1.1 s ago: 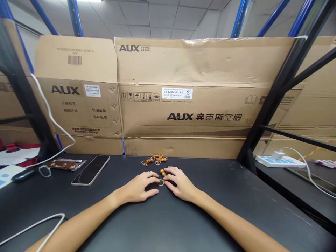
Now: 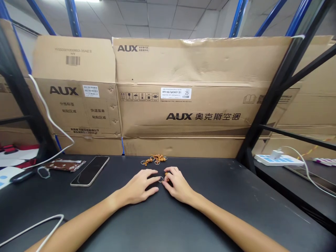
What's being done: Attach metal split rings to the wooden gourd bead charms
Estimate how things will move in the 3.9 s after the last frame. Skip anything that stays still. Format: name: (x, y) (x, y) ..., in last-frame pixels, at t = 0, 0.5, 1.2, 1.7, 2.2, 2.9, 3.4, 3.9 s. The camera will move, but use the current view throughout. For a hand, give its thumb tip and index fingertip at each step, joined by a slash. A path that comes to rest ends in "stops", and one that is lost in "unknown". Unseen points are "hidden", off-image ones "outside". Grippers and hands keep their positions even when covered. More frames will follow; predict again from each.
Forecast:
wooden gourd bead charm: (166, 176) (168, 181) (167, 178) (165, 180) (169, 174) hidden hidden (180, 171)
metal split ring: (161, 179) (161, 179) (160, 179) (159, 180) (152, 174) (141, 170) stops
wooden gourd bead charm: (149, 161) (149, 161) (149, 161) (149, 161) (149, 161) (158, 171) (165, 181) (165, 180)
metal split ring: (143, 162) (143, 162) (143, 162) (143, 162) (143, 162) (159, 180) stops
left hand: (157, 189)/(162, 180) (157, 191)/(163, 183) (157, 190)/(162, 182) (157, 192)/(163, 184) (154, 181)/(153, 179) (158, 189)/(160, 183) (158, 187)/(161, 182) (158, 187)/(160, 185)
right hand: (165, 181)/(166, 184) (164, 182)/(165, 184) (167, 178)/(167, 181) (166, 180)/(166, 182) (170, 174)/(171, 176) (165, 181)/(160, 171) (164, 181)/(166, 183) (164, 179)/(165, 183)

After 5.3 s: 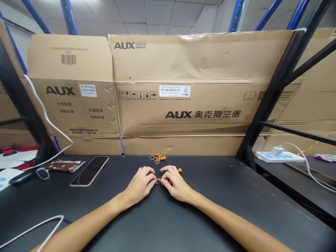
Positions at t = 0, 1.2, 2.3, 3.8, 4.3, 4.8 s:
right hand: (163, 180)/(162, 184) (162, 182)/(162, 185) (162, 182)/(161, 184) (159, 187)/(159, 184) (160, 187)/(160, 186) (162, 186)/(160, 186)

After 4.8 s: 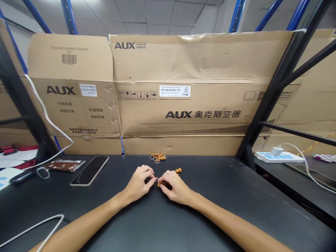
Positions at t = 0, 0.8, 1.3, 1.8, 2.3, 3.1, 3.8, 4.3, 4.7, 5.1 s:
wooden gourd bead charm: (162, 184) (160, 186) (159, 185) (159, 186) (159, 187) (166, 171) (170, 167) (175, 169) (178, 170) (178, 170)
metal split ring: (157, 180) (157, 181) (156, 184) (156, 182) (156, 183) (144, 171) (142, 171) stops
wooden gourd bead charm: (159, 157) (159, 157) (159, 157) (159, 157) (159, 157) (159, 157) (160, 157) (162, 176) (163, 180) (164, 179)
metal split ring: (157, 161) (157, 161) (157, 161) (157, 161) (157, 161) (157, 161) (157, 170) (157, 178) (156, 182) (156, 180)
left hand: (156, 179)/(154, 182) (155, 179)/(158, 179) (155, 180)/(158, 180) (155, 180)/(153, 184) (154, 180)/(152, 185) (142, 168)/(140, 167) (162, 173)/(161, 164) (156, 185)/(158, 183) (157, 187)/(155, 187) (155, 183)/(156, 187)
right hand: (162, 185)/(160, 186) (160, 185)/(158, 186) (160, 185)/(158, 186) (159, 185)/(157, 187) (159, 186)/(157, 188) (168, 175)/(165, 170) (171, 170)/(168, 169) (167, 176)/(163, 170) (161, 182)/(161, 183) (162, 179)/(163, 181)

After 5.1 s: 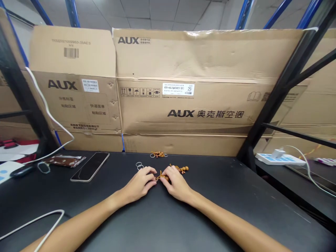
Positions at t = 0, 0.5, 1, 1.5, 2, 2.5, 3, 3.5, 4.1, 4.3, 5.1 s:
wooden gourd bead charm: (164, 177) (164, 176) (165, 176) (165, 175) (170, 168) (170, 168) (171, 165) stops
metal split ring: (156, 178) (157, 178) (157, 178) (157, 177) (145, 171) (140, 169) (136, 166) stops
wooden gourd bead charm: (157, 154) (157, 154) (157, 154) (157, 154) (157, 154) (157, 154) (157, 154) (159, 175) (161, 177) (161, 178) (159, 180)
metal split ring: (152, 155) (152, 155) (152, 155) (152, 155) (152, 155) (152, 155) hidden hidden (157, 179) (157, 179) (154, 181)
left hand: (155, 181)/(156, 184) (155, 181)/(156, 184) (155, 181)/(156, 184) (155, 181)/(156, 185) (147, 172)/(146, 175) (144, 169)/(148, 169) (155, 163)/(157, 159) (155, 181)/(160, 179) stops
right hand: (162, 177)/(163, 180) (162, 177)/(163, 179) (162, 176)/(163, 178) (163, 175)/(163, 177) (171, 169)/(169, 166) (167, 172)/(165, 172) (165, 175)/(163, 172) (165, 176)/(159, 170) (163, 178)/(163, 180) (163, 179)/(162, 180) (161, 182)/(159, 181)

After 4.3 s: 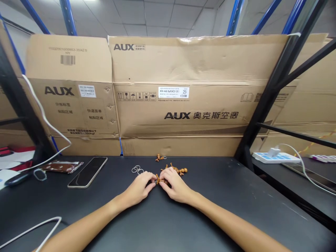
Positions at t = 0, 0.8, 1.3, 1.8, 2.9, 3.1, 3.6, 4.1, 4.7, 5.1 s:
wooden gourd bead charm: (160, 181) (157, 183) (158, 183) (158, 183) (156, 185) (156, 185) (157, 186) (162, 180) (166, 174) (166, 172)
metal split ring: (156, 183) (153, 184) (151, 185) (156, 189) (153, 183) (154, 187) (149, 175) (156, 173) (146, 171) hidden
left hand: (155, 183)/(157, 182) (156, 184)/(159, 183) (159, 189)/(154, 184) (158, 186)/(159, 185) (152, 180)/(153, 180) (152, 182)/(152, 187) (147, 174)/(144, 183) (154, 181)/(157, 176) (146, 173)/(145, 174) (160, 169)/(163, 163)
right hand: (161, 182)/(161, 183) (160, 185)/(158, 185) (160, 184)/(158, 183) (160, 184)/(158, 183) (160, 187)/(157, 187) (160, 187)/(157, 187) (161, 188)/(158, 188) (164, 181)/(163, 181) (168, 175)/(164, 171) (169, 174)/(167, 173)

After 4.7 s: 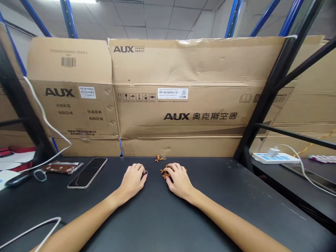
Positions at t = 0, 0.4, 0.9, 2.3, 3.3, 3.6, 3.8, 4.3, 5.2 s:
wooden gourd bead charm: (165, 174) (166, 173) (169, 170) (172, 167) stops
wooden gourd bead charm: (159, 158) (159, 157) hidden (157, 175) (159, 178) (160, 176) (161, 178) stops
metal split ring: (164, 158) (164, 158) (163, 176) (162, 179) (161, 180) (163, 175) (164, 177) hidden hidden
left hand: (145, 174)/(145, 175) (160, 169)/(162, 163) (160, 176)/(162, 176) (159, 177)/(159, 181) (159, 175)/(158, 183) (159, 174)/(158, 181) (160, 175)/(160, 182) stops
right hand: (167, 176)/(164, 172) (168, 175)/(166, 174) (172, 173)/(169, 168) (163, 180)/(164, 183) (165, 178)/(159, 180) (163, 176)/(162, 178) (166, 175)/(162, 180) (163, 172)/(166, 183) (164, 176)/(167, 184)

